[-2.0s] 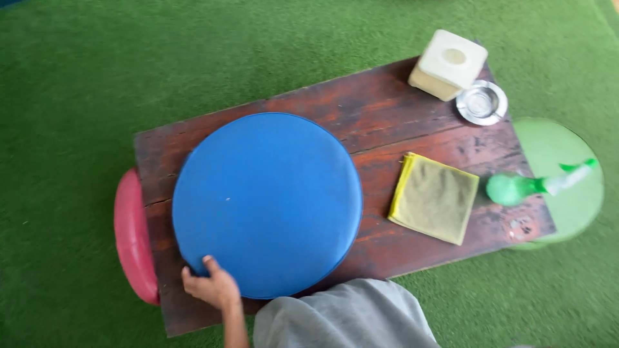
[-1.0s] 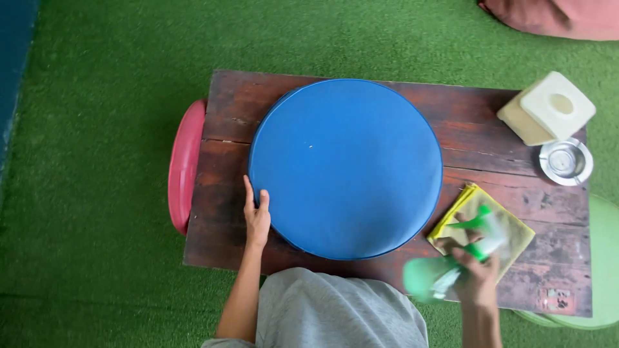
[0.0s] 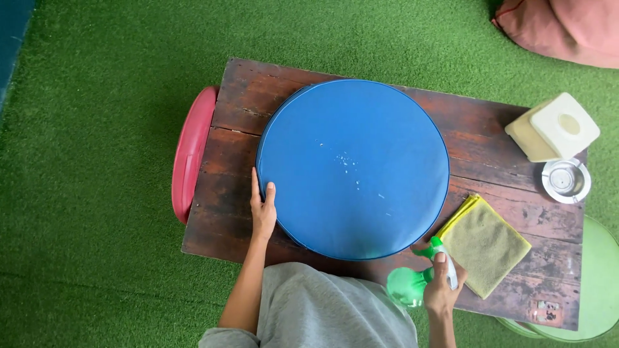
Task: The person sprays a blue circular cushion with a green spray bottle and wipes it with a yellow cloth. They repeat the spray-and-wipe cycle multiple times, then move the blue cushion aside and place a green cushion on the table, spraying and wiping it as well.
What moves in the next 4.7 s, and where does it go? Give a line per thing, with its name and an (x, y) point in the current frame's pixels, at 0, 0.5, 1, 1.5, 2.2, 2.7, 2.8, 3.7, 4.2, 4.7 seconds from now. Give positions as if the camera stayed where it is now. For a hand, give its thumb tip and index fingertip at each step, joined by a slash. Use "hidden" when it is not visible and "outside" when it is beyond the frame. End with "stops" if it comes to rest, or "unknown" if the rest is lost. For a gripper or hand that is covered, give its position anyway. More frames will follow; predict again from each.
green spray bottle: (418, 276) (419, 286) (411, 297) (405, 292) (416, 288) (425, 287) (428, 286) (440, 261) (440, 277) (432, 277)
right hand: (444, 253)/(414, 254) (428, 268)/(408, 266) (411, 278)/(396, 279) (408, 278)/(391, 273) (434, 272)/(410, 269) (451, 267)/(426, 261) (456, 265)/(431, 261) (463, 231)/(444, 239) (465, 258)/(438, 254) (460, 254)/(448, 259)

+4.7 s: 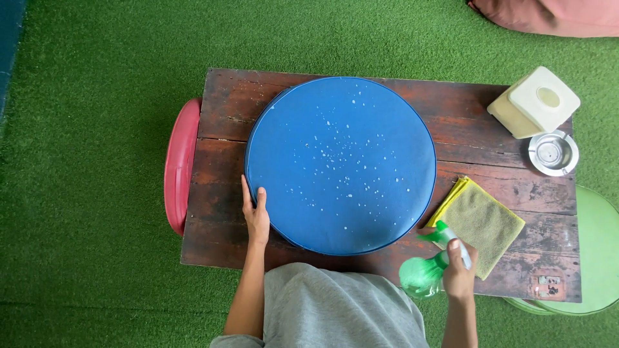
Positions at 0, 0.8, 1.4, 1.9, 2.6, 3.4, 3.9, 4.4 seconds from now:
green spray bottle: (431, 266) (574, 289) (575, 294) (567, 283) stops
yellow cloth: (478, 225) (478, 225) (478, 225) (478, 225) (394, 206) (348, 225) (294, 197) (280, 144)
left hand: (259, 189)/(241, 176) (264, 184)/(244, 172) (265, 184)/(246, 172) (267, 184)/(248, 171) (263, 189)/(244, 177) (250, 191)/(244, 176) (234, 191)/(246, 171) (265, 191)/(243, 186)
right hand: (456, 241)/(446, 247) (568, 270)/(615, 292) (533, 271)/(585, 295) (479, 256)/(486, 275) (375, 235)/(383, 228) (312, 237)/(320, 204) (257, 201)/(266, 173) (243, 144)/(251, 118)

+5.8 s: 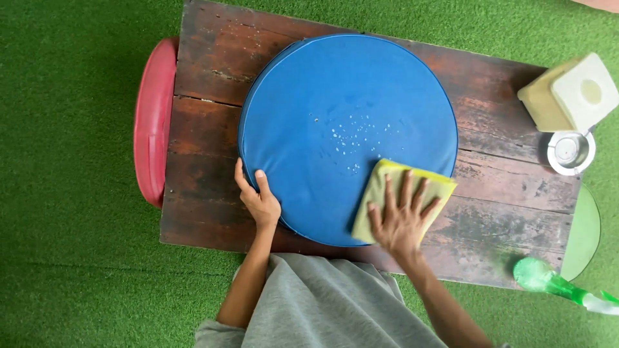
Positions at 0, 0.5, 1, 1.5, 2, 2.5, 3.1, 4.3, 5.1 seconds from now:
yellow cloth: (403, 205) (301, 169) (372, 95) (327, 180) (406, 107) (300, 157) (413, 102) (426, 99) (335, 179)
left hand: (254, 171)/(237, 158) (252, 171)/(237, 156) (253, 171)/(231, 159) (256, 172)/(241, 157) (255, 173)/(239, 158) (254, 176)/(245, 160) (257, 170)/(241, 157) (261, 168)/(242, 157) (266, 171)/(246, 159)
right hand: (368, 200)/(385, 171) (267, 180)/(260, 150) (336, 93)/(347, 63) (292, 186)/(292, 158) (372, 103)/(386, 74) (269, 173)/(258, 148) (381, 92)/(398, 67) (396, 86)/(413, 62) (294, 177)/(306, 143)

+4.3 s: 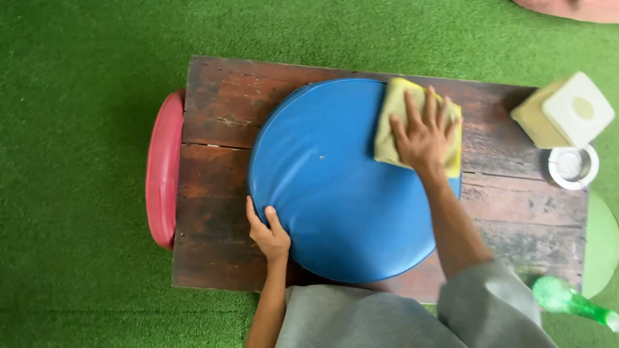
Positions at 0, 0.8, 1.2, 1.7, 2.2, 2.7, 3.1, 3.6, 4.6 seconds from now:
yellow cloth: (419, 128) (339, 213) (326, 212) (354, 129) (369, 243) (338, 140) (353, 137) (342, 230) (411, 228)
right hand: (388, 119)/(402, 96) (297, 213)/(306, 181) (277, 221)/(289, 184) (321, 132)/(327, 101) (333, 256)/(336, 225) (300, 150)/(301, 117) (320, 137)/(329, 108) (306, 230)/(315, 199) (357, 253)/(402, 214)

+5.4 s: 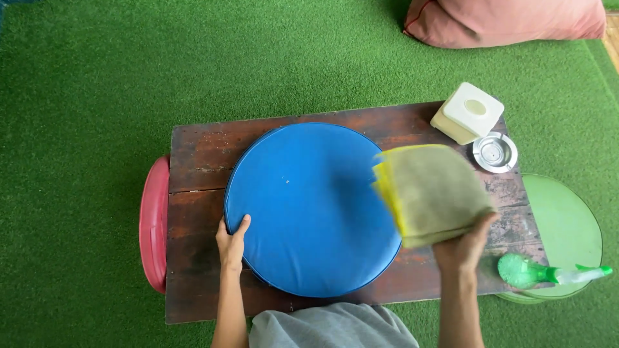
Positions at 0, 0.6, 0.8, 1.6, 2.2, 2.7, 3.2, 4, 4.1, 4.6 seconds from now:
blue round cushion: (314, 210) (313, 192) (323, 121) (284, 228) (295, 212) stops
green spray bottle: (542, 273) (542, 273) (542, 273) (542, 273) (542, 273) (542, 273) (401, 289) (405, 273) (437, 258) (500, 267)
yellow cloth: (432, 193) (464, 198) stops
left hand: (252, 213)/(231, 212) (243, 190)/(221, 188) (225, 175)/(197, 157) (211, 231)/(187, 226) (215, 224)/(202, 217) stops
right hand: (498, 206)/(465, 186) (374, 224)/(393, 217) (403, 206)/(419, 179) (361, 202)/(375, 186) (430, 243)/(429, 236) (542, 255)/(585, 288) (386, 267)/(378, 271) (402, 256)/(393, 246) (446, 244)/(450, 233) (476, 254)/(508, 251)

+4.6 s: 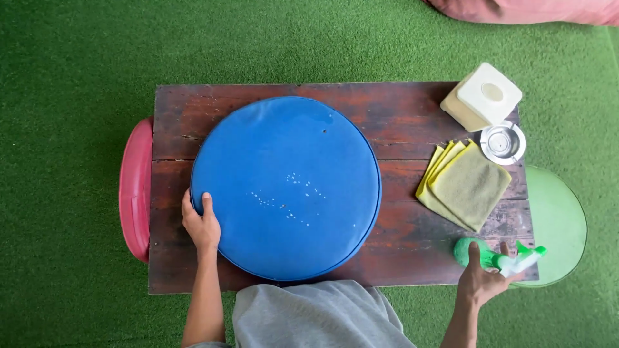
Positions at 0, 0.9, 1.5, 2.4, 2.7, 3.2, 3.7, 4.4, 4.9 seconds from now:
yellow cloth: (464, 185) (466, 178) (324, 139) (303, 195) (325, 151) (355, 190) (262, 228) (244, 185) (350, 187)
left hand: (203, 194)/(188, 189) (204, 207)/(194, 201) (199, 200)/(197, 192) (199, 198)/(195, 190) (199, 197)/(195, 189) (204, 195)/(197, 191) (206, 197)/(199, 191) (204, 197)/(200, 190) (202, 200)/(194, 194)
right hand: (473, 244)/(505, 242) (471, 184)/(465, 203) (304, 136)/(327, 107) (280, 225)/(286, 188) (301, 166)/(309, 142) (337, 209)/(346, 175) (246, 262)/(236, 232) (233, 204)/(226, 174) (330, 201)/(343, 170)

